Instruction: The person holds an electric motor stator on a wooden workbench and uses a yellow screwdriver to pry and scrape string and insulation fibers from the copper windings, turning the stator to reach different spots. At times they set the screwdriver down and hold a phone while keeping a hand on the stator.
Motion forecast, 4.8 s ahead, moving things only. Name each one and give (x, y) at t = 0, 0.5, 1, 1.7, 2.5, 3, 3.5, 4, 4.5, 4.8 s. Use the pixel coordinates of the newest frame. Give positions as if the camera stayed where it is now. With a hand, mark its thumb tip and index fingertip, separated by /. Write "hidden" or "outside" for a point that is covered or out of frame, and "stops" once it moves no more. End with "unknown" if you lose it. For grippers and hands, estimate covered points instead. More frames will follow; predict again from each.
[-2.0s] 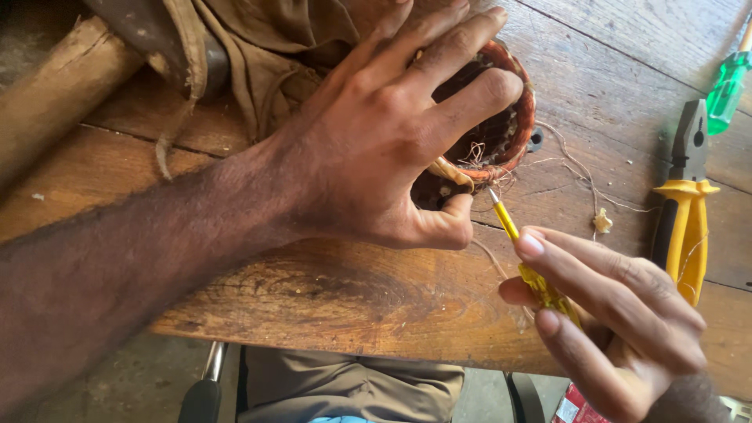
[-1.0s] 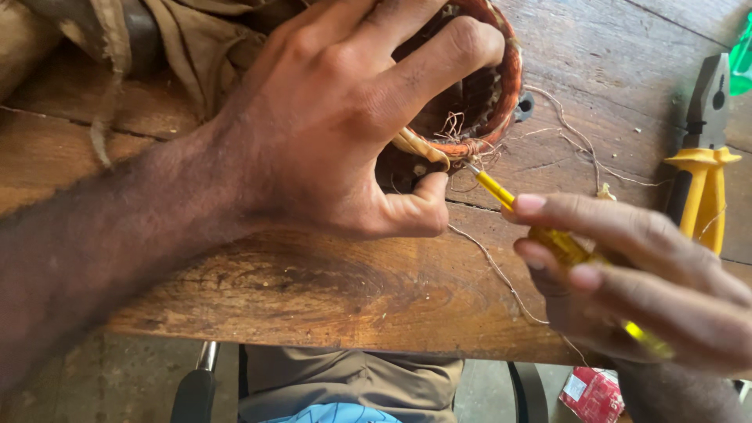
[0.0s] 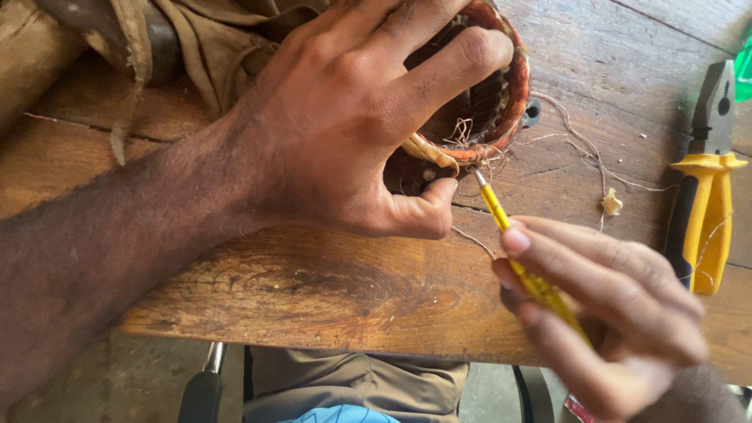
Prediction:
motor stator with copper windings: (461, 89) (466, 89) (467, 110) (472, 103) (474, 101) (476, 101) (481, 98) (471, 107) stops
yellow screwdriver: (531, 276) (574, 247) (550, 263) (482, 357) (514, 322) (528, 317) (552, 296) (658, 234) (619, 231) (629, 239)
left hand: (439, 177)/(481, 61) (438, 181)/(498, 53) (441, 198)/(514, 70) (468, 174)/(487, 103) (471, 174)/(498, 106) (465, 177)/(504, 107) (449, 178)/(508, 120) (444, 186)/(477, 133) (452, 188)/(485, 147) (480, 199)/(494, 150)
right hand: (500, 270)/(532, 297) (530, 251)/(581, 256) (529, 267)/(586, 286) (549, 365)/(535, 350) (539, 345)/(534, 324) (508, 318)/(546, 305) (532, 292)/(560, 298) (605, 259)/(706, 235) (580, 204)/(608, 191) (584, 227)/(649, 226)

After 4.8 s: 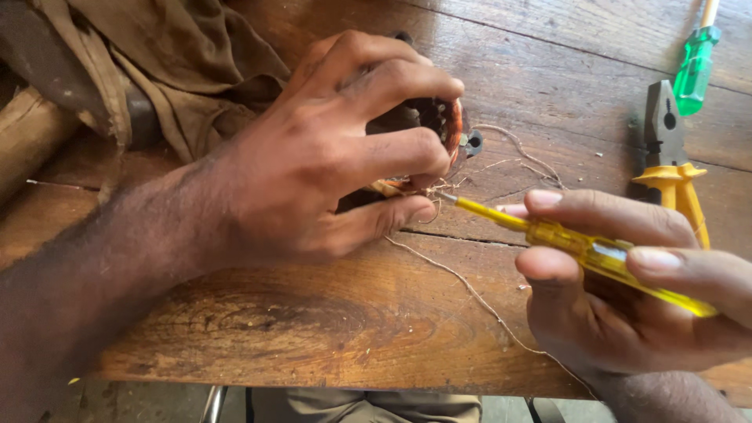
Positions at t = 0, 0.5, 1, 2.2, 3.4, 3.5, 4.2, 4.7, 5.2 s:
motor stator with copper windings: (405, 132) (400, 132) (396, 132) (420, 159) (441, 167) (439, 166) (411, 153) (401, 139) (403, 134)
yellow screwdriver: (576, 247) (565, 229) (571, 228) (611, 282) (575, 290) (575, 286) (575, 240) (576, 219) (549, 200)
left hand: (428, 221)/(432, 172) (433, 209)/(432, 176) (427, 208)/(423, 171) (444, 153)/(437, 58) (435, 179)/(451, 114) (430, 179)/(445, 115) (394, 118)/(406, 77) (380, 83)/(394, 62) (383, 74)/(399, 55)
right hand: (534, 239)/(591, 231) (523, 229)/(623, 228) (534, 222)/(647, 227) (582, 262)/(601, 255) (532, 261)/(563, 221) (545, 255)/(598, 252) (554, 235)/(616, 223) (561, 205)/(616, 199) (547, 181)/(606, 185)

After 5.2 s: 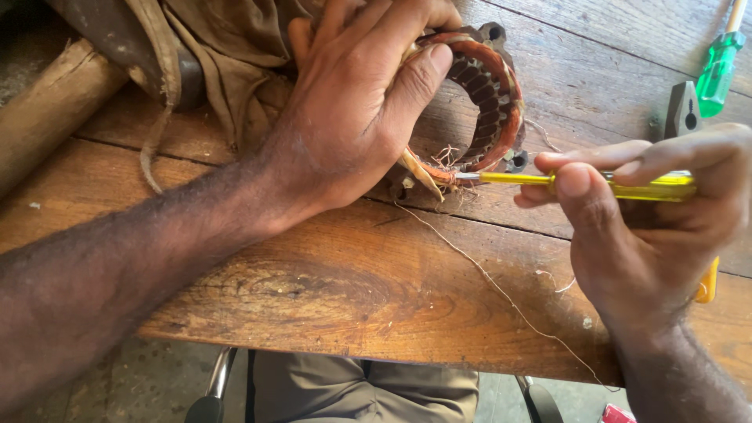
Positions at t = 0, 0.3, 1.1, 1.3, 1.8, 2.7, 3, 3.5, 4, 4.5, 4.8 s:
motor stator with copper windings: (452, 113) (453, 112) (452, 109) (452, 114) (453, 113) (452, 119) (456, 114) (455, 112) (451, 117) (446, 141) (449, 147)
yellow screwdriver: (582, 184) (576, 188) (582, 183) (576, 190) (577, 187) (595, 179) (591, 214) (555, 225) (562, 241) (566, 333) (503, 311)
left hand: (442, 53)/(456, 37) (435, 55)/(449, 44) (468, 199)/(481, 32) (467, 202)/(481, 40) (472, 199)/(484, 34) (440, 208)/(485, 35) (429, 213)/(485, 42) (432, 224)/(489, 51) (446, 210)/(485, 30) (467, 235)/(491, 92) (458, 230)/(480, 102)
right hand: (582, 167)/(637, 173) (579, 164)/(617, 174) (560, 173)/(561, 159) (552, 184)/(561, 164) (545, 178)/(556, 159) (595, 178)/(600, 170) (581, 211)/(605, 194) (527, 231)/(556, 193) (542, 244)/(573, 225) (528, 296)/(564, 288) (492, 295)/(502, 287)

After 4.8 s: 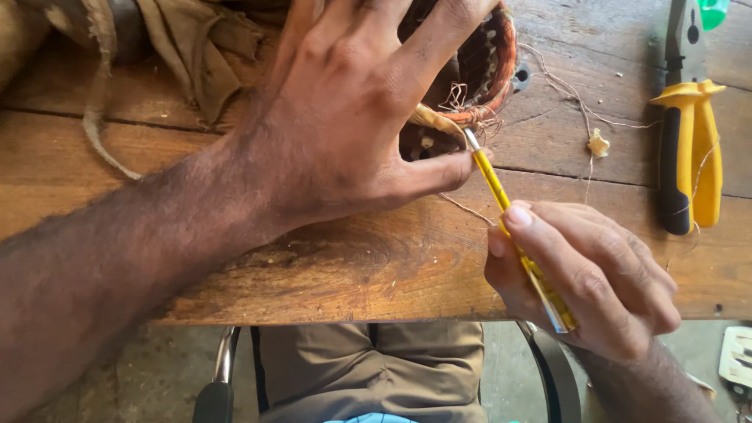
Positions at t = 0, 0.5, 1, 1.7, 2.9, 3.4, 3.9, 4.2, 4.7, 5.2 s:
motor stator with copper windings: (452, 61) (456, 57) (458, 52) (462, 52) (470, 44) (469, 41) (470, 43) (464, 59) stops
yellow screwdriver: (523, 241) (526, 232) (543, 237) (527, 226) (555, 209) (580, 205) (654, 232) (570, 206) (541, 193) (543, 191)
left hand: (467, 162)/outside (459, 150)/outside (462, 157)/outside (460, 156)/outside (464, 150)/outside (468, 147)/outside (458, 159)/outside (439, 167)/outside (442, 164)/outside (457, 164)/outside
right hand: (508, 228)/(522, 213) (509, 205)/(507, 183) (505, 231)/(514, 187) (519, 196)/(510, 183) (527, 189)/(520, 173) (541, 176)/(552, 147) (613, 173)/(628, 159) (510, 165)/(535, 136) (493, 157)/(516, 121) (503, 151)/(514, 140)

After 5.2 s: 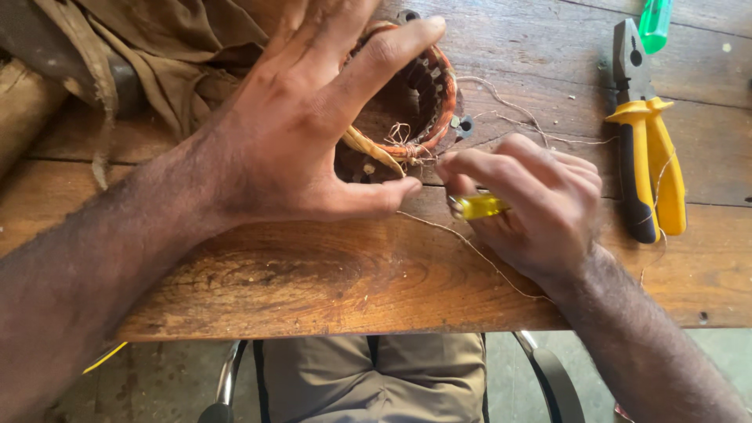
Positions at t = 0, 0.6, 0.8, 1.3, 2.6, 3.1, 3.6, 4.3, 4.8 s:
motor stator with copper windings: (395, 96) (397, 99) (396, 104) (387, 120) (381, 107) (381, 110) (381, 107) (394, 108) (390, 105)
yellow screwdriver: (488, 206) (524, 215) (560, 202) outside outside outside outside outside outside
left hand: (406, 185)/(436, 25) (409, 167)/(414, 126) (416, 165)/(412, 142) (414, 164)/(397, 164) (359, 102)/(345, 87) (369, 99)/(351, 87) (359, 98)/(341, 89) (408, 202)/(408, 168) (394, 199)/(407, 178)
right hand: (451, 171)/(456, 161) (481, 158)/(501, 159) (515, 146)/(556, 137) outside outside outside outside outside outside

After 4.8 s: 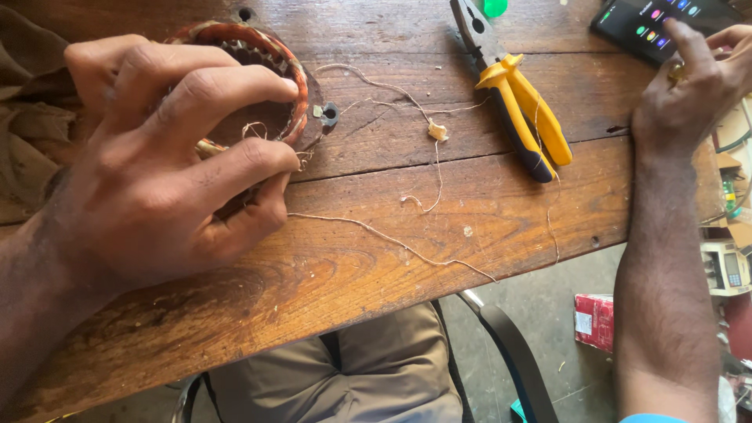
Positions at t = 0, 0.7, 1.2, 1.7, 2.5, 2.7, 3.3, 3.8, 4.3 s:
yellow screwdriver: (678, 71) (740, 62) hidden hidden (725, 76) (725, 78) (722, 78) (726, 58) (740, 55)
left hand: (275, 195)/(277, 171) (277, 196)/(283, 164) (278, 191)/(283, 164) (280, 185)/(285, 160) (285, 177)/(286, 162) (286, 179)/(287, 163) (277, 184)/(281, 167) (283, 175)/(284, 161) (283, 170)/(284, 158)
right hand: (686, 68)/(675, 40) (714, 43)/(722, 30) (705, 42)/(678, 51) (689, 38)/(677, 49) (723, 58)/(722, 39) (723, 59)/(707, 41) (717, 61)/(716, 47) (699, 45)/(712, 30) (703, 44)/(706, 37)

